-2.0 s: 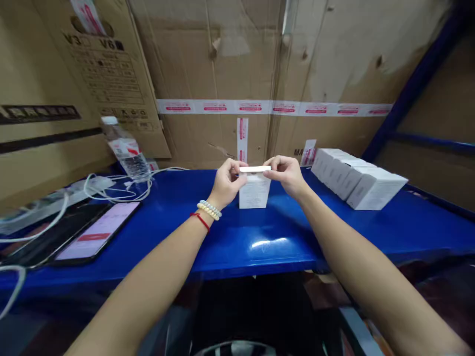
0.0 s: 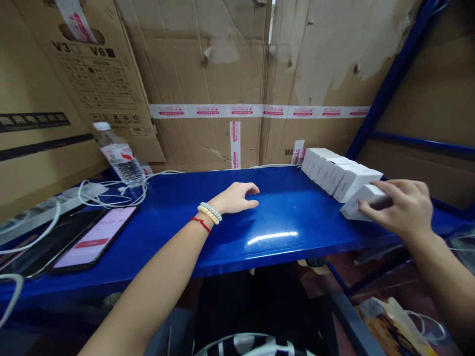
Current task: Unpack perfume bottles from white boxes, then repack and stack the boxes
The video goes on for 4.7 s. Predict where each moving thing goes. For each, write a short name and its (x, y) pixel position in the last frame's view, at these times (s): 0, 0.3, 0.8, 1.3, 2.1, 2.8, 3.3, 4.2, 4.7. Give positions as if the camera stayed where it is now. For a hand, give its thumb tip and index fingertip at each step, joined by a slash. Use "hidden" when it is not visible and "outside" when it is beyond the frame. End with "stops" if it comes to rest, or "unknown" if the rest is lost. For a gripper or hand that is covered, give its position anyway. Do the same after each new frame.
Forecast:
white perfume box: (364, 203) (367, 198) (363, 193) (370, 193) (380, 194) (380, 194) (380, 194) (257, 185) (242, 181)
left hand: (257, 203)/(260, 195) (252, 202)/(256, 190) (252, 206)/(254, 196) (249, 207)/(252, 196) (234, 185)/(232, 199) (227, 184)/(236, 176) (220, 178)/(226, 173) (245, 189)/(243, 173) (250, 192)/(230, 165)
right hand: (360, 199)/(370, 188) (353, 190)/(369, 188) (353, 179)/(382, 180) (362, 182)/(394, 183) (252, 182)/(260, 196) (276, 178)/(270, 174) (337, 168)/(348, 161) (252, 191)/(257, 167) (247, 170)/(253, 175)

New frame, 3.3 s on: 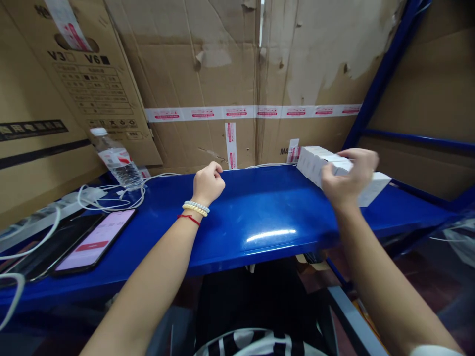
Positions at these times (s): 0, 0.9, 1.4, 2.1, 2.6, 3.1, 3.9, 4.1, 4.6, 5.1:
white perfume box: (375, 188) (251, 184) (237, 180) (242, 179) (243, 183) (243, 177) (240, 175) (240, 177) (242, 180) (238, 177)
left hand: (216, 178)/(221, 174) (241, 189)/(238, 173) (245, 191)/(226, 165) (245, 195)/(240, 170) (245, 197)/(245, 170) (239, 193)/(242, 173) (241, 191)/(235, 160) (241, 193)/(237, 166) (238, 199)/(233, 169) (226, 185)/(229, 164)
right hand: (328, 166)/(337, 158) (248, 190)/(252, 167) (241, 170)/(248, 175) (245, 181)/(241, 177) (251, 187)/(244, 180) (253, 178)/(247, 159) (249, 174)/(244, 175) (246, 180)/(242, 176) (247, 187)/(244, 184) (250, 191)/(245, 181)

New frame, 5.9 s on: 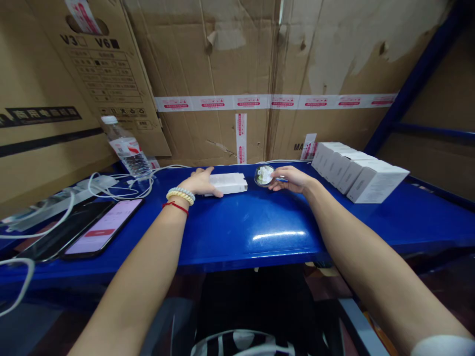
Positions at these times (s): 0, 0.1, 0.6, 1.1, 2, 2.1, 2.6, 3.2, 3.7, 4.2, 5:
round clear glass perfume bottle: (264, 176) (266, 177) (254, 184) (255, 189) (249, 191) (249, 190) (255, 193) (268, 200) (302, 167) (297, 162) (299, 159)
small metal spray pump with tube: hidden hidden hidden (271, 208) (267, 197) (268, 195) (275, 175) (271, 177) (271, 177) (271, 177) (282, 168)
left hand: (220, 195)/(214, 173) (223, 192)/(215, 159) (261, 195)/(254, 176) (264, 201)/(256, 183) (260, 200)/(248, 187) (260, 201)/(248, 186) (256, 205)/(254, 190) (234, 182)/(233, 171) (229, 177)/(228, 171) stops
right hand: (268, 176)/(271, 177) (269, 177)/(275, 178) (249, 171)/(258, 178) (272, 179)/(276, 179) (270, 206)/(264, 203) (270, 201)/(263, 198) (271, 179)/(273, 169) (278, 202)/(275, 194) (300, 168)/(304, 172) (296, 160)/(310, 157) (281, 169)/(284, 164)

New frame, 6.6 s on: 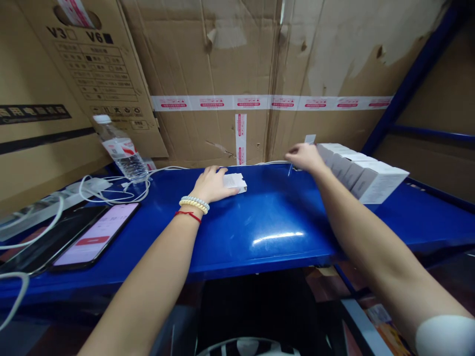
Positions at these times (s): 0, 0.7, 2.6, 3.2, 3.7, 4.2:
white perfume box: (231, 183) (242, 171) (239, 161) (236, 164) stops
left hand: (240, 189)/(228, 171) (246, 190)/(234, 166) (239, 150)/(237, 156) (231, 150)/(237, 159) (237, 151)/(223, 158) (236, 151)/(213, 161)
right hand: (288, 157)/(290, 156) (269, 176)/(272, 168) (242, 184)/(242, 171) (253, 180)/(247, 168) (255, 181)/(252, 176) (249, 180)/(251, 172)

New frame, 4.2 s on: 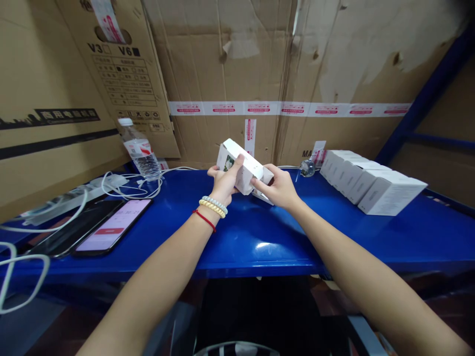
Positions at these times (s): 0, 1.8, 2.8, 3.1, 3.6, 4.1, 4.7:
white perfume box: (240, 167) (251, 159) (177, 175) (176, 177) (172, 180) stops
white cardboard insert: (262, 197) (262, 197) (267, 190) (266, 189) (255, 191) (203, 172) (205, 173)
right hand: (254, 182)/(257, 175) (265, 186)/(255, 168) (263, 182)/(271, 175) (261, 201)/(269, 177) (260, 179)/(265, 166) (265, 177)/(269, 167) (338, 154)/(349, 144)

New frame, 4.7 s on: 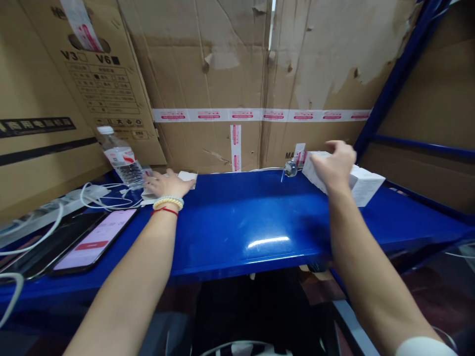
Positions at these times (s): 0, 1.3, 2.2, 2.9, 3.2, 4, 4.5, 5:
white perfume box: (366, 186) (240, 184) (245, 183) (239, 183) (241, 184) (234, 181) (226, 185) (216, 180)
perfume bottle with gold top: hidden hidden hidden hidden hidden hidden (251, 201) (265, 198)
left hand: (195, 180)/(171, 174) (248, 203)/(242, 179) (246, 200)/(242, 171) (238, 199)/(236, 173) (239, 200)/(238, 172) (235, 190)/(243, 173) (224, 196)/(233, 175) (221, 191)/(211, 170)
right hand: (314, 156)/(322, 146) (244, 191)/(235, 167) (245, 176)/(248, 183) (254, 185)/(249, 184) (253, 195)/(242, 175) (236, 185)/(235, 180) (236, 184)/(237, 184) unknown

